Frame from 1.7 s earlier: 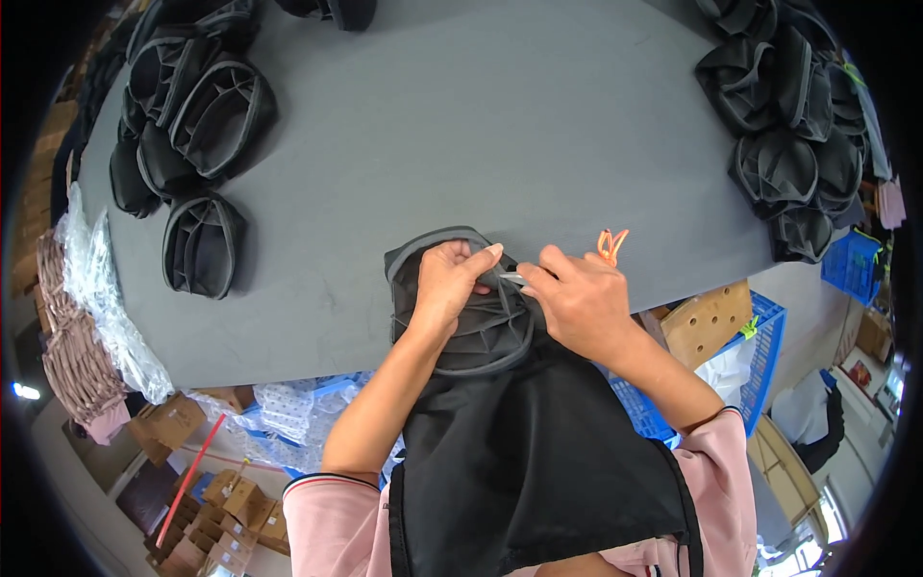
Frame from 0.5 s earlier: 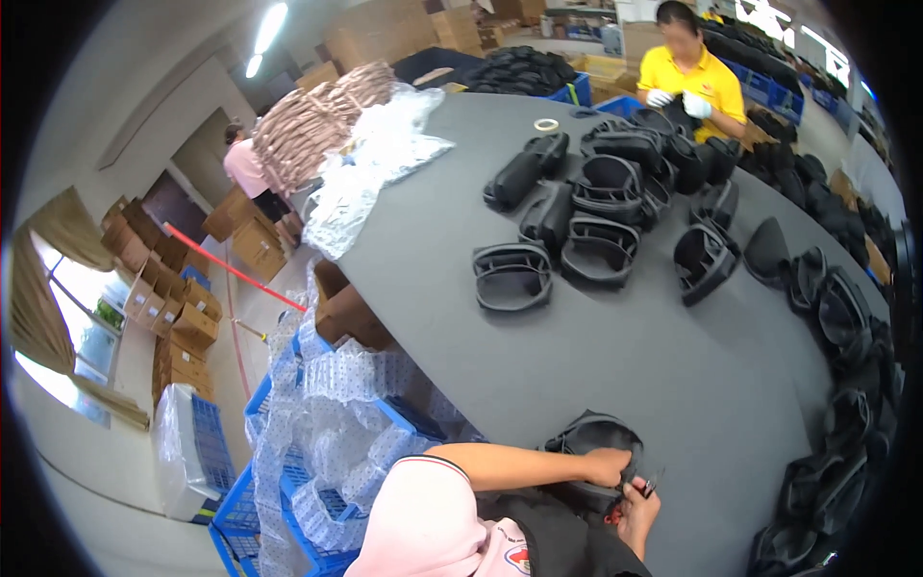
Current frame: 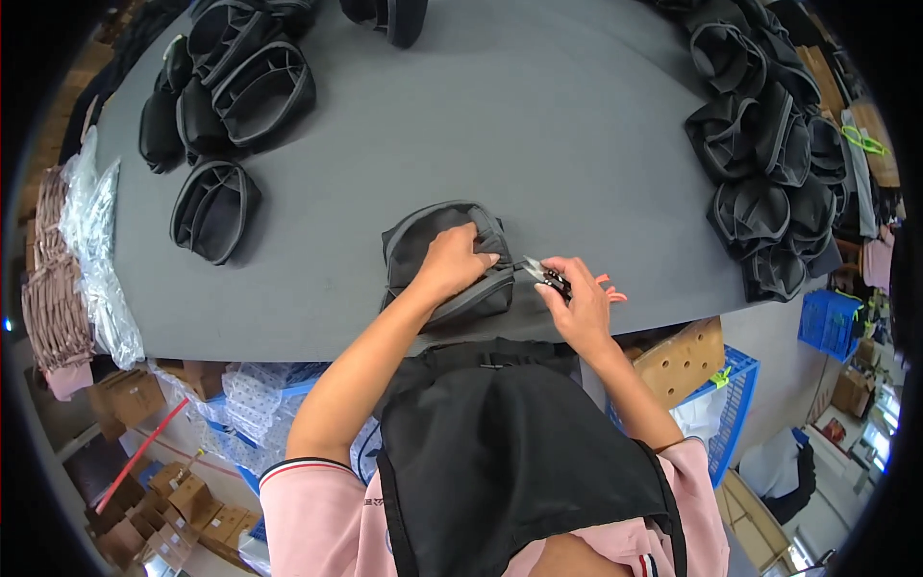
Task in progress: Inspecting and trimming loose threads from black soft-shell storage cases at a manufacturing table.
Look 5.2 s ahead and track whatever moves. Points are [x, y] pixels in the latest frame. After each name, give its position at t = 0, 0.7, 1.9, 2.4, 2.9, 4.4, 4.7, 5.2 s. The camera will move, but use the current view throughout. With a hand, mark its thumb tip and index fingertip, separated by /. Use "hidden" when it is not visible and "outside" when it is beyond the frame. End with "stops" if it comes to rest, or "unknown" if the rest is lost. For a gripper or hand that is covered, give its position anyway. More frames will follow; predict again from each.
black soft-shell case with gray lining: [446, 265] [449, 274] [456, 278] [457, 278] [464, 280] [470, 298] [471, 301] [494, 294]
black thread snips with orange loop: [548, 277] [533, 269] [513, 228] [521, 232] [555, 283] [544, 316] [538, 317] [577, 311]
left hand: [494, 258]/[476, 252] [500, 255]/[482, 254] [508, 278]/[492, 268] [524, 279]/[499, 268] [516, 275]/[510, 267] [508, 286]/[512, 267] [508, 288]/[509, 271] [511, 265]/[522, 265]
right hand: [544, 281]/[551, 260] [542, 276]/[539, 266] [496, 243]/[513, 228] [512, 235]/[515, 215] [547, 286]/[555, 267] [543, 323]/[547, 305] [545, 326]/[547, 309] [572, 323]/[580, 303]

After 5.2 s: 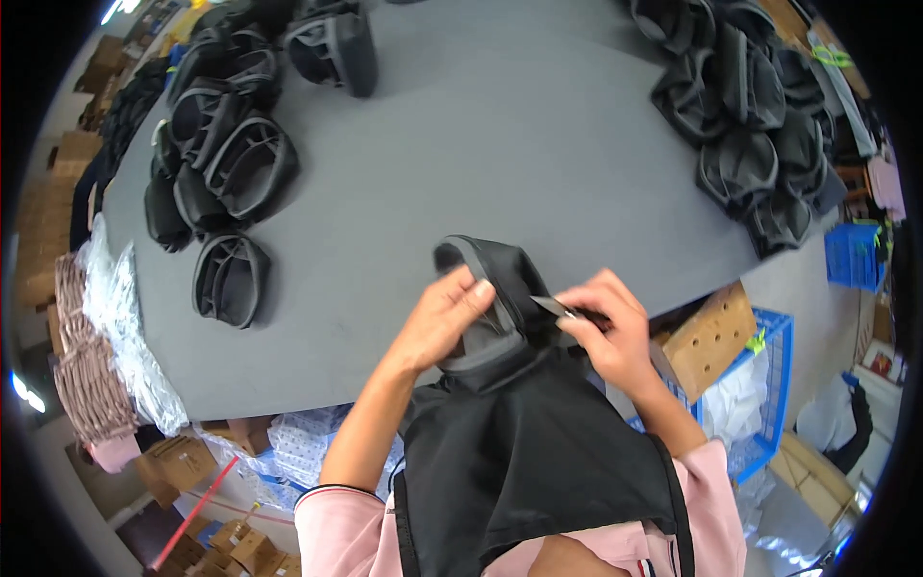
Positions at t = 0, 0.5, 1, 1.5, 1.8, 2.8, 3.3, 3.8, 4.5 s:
black soft-shell case with gray lining: [490, 310] [516, 288] [327, 122] stops
black soft-shell case with gray lining: hidden outside outside outside outside [448, 244] [476, 259] [421, 278] [410, 299]
black thread snips with orange loop: [565, 312] [590, 338] [617, 254] [519, 9] outside [538, 288] [570, 261] [524, 287] [507, 291]
left hand: [494, 280]/[509, 278] [437, 255]/[475, 254] [355, 205]/[331, 161] [472, 172]/[466, 146] [491, 177]/[491, 154] [510, 272]/[475, 223] [473, 326]/[497, 300] [481, 287]/[463, 280] [466, 310]/[448, 307]
right hand: [564, 324]/[566, 304] [571, 346]/[576, 352] [597, 245]/[583, 250] [513, 7]/[513, 11] outside [519, 292]/[511, 291] [542, 260]/[554, 269] [494, 301]/[503, 294] [484, 308]/[486, 291]

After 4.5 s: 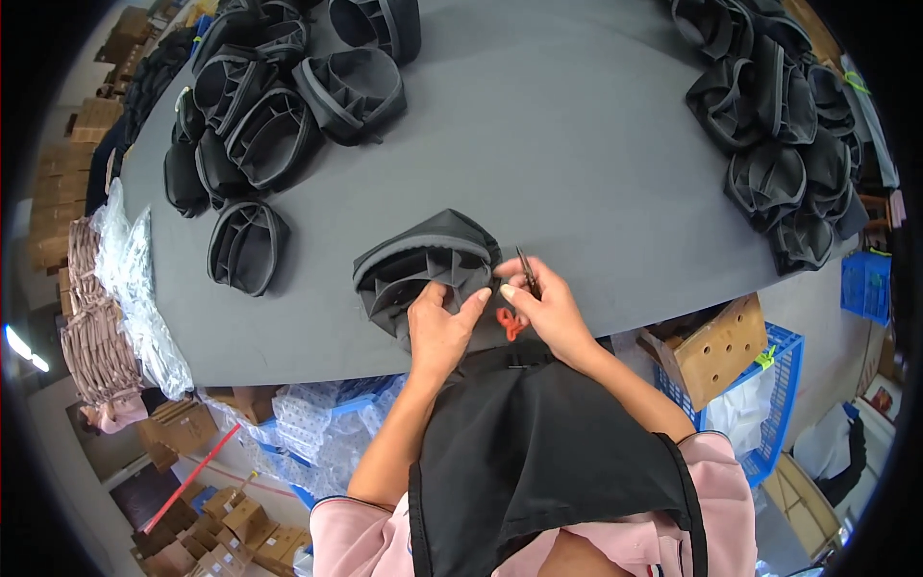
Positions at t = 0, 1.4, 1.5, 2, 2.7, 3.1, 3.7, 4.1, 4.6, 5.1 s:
black soft-shell case with gray lining: [428, 277] [440, 274] [438, 274] [448, 273] [447, 274] [445, 272] [457, 277] [475, 305] [495, 293] [497, 292]
black thread snips with orange loop: [528, 276] [530, 298] [533, 290] [523, 317] [546, 298] [565, 285] [525, 279] [540, 308] [557, 339] [553, 341]
left hand: [484, 292]/[466, 288] [474, 278]/[465, 304] [472, 279]/[467, 302] [483, 279]/[481, 298] [481, 280]/[481, 295] [483, 278]/[481, 293] [488, 321]/[463, 280] [509, 358]/[506, 355] [527, 354]/[517, 330] [530, 359]/[519, 334]
right hand: [504, 291]/[506, 274] [529, 303]/[527, 285] [528, 300]/[525, 282] [528, 326]/[524, 308] [535, 304]/[536, 290] [550, 304]/[567, 307] [504, 286]/[500, 279] [530, 323]/[524, 314] [559, 348]/[561, 322] [559, 351]/[555, 325]

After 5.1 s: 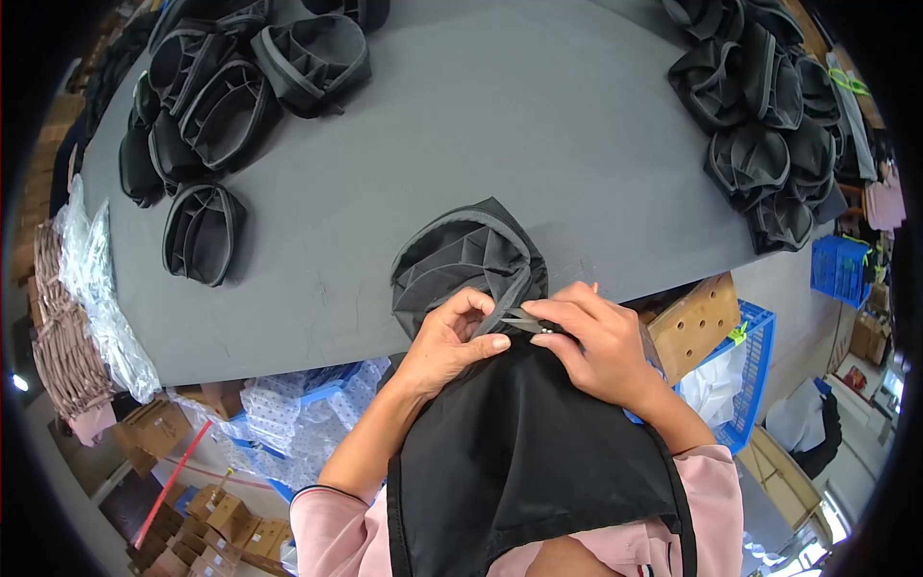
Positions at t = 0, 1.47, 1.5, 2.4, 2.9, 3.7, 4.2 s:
black soft-shell case with gray lining: [469, 271] [468, 283] [468, 282] [479, 252] [448, 204] [439, 197] [450, 223]
black thread snips with orange loop: [535, 323] [551, 309] [552, 309] [565, 251] [554, 252] [548, 195] [564, 248]
left hand: [508, 343]/[495, 316] [497, 313]/[501, 311] [499, 312]/[503, 310] [478, 278]/[491, 263] [443, 147]/[451, 145] [439, 146]/[450, 135] [502, 226]/[489, 214]
right hand: [541, 334]/[537, 306] [543, 321]/[552, 299] [542, 320]/[552, 298] [547, 255]/[552, 228] [514, 241]/[535, 235] [525, 226]/[544, 210] [529, 249]/[530, 240]

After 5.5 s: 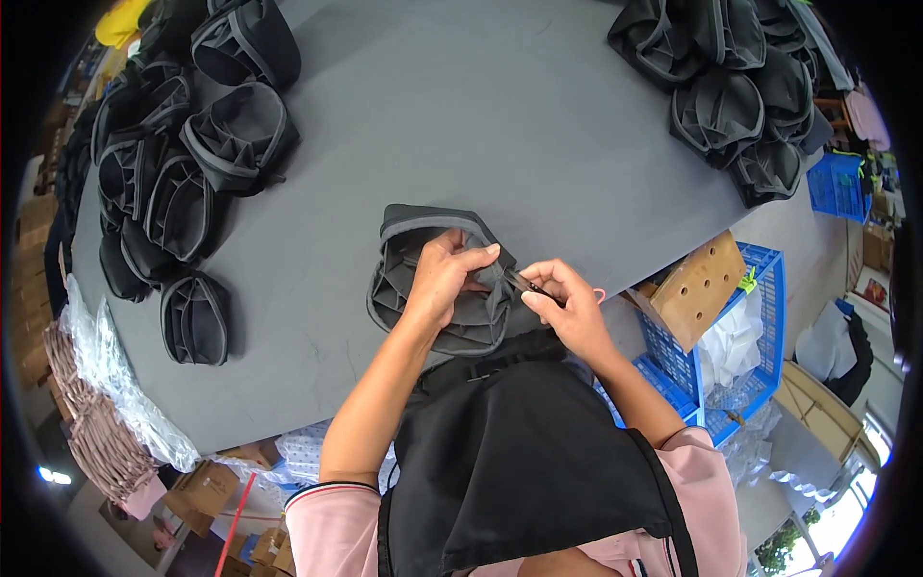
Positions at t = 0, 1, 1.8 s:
black soft-shell case with gray lining: [443, 281] [437, 267] [429, 250]
black thread snips with orange loop: [534, 288] [534, 255] [540, 239]
left hand: [498, 243]/[488, 239] [504, 275]/[470, 252] [482, 229]/[463, 236]
right hand: [525, 299]/[527, 278] [505, 264]/[513, 259] [518, 245]/[526, 227]

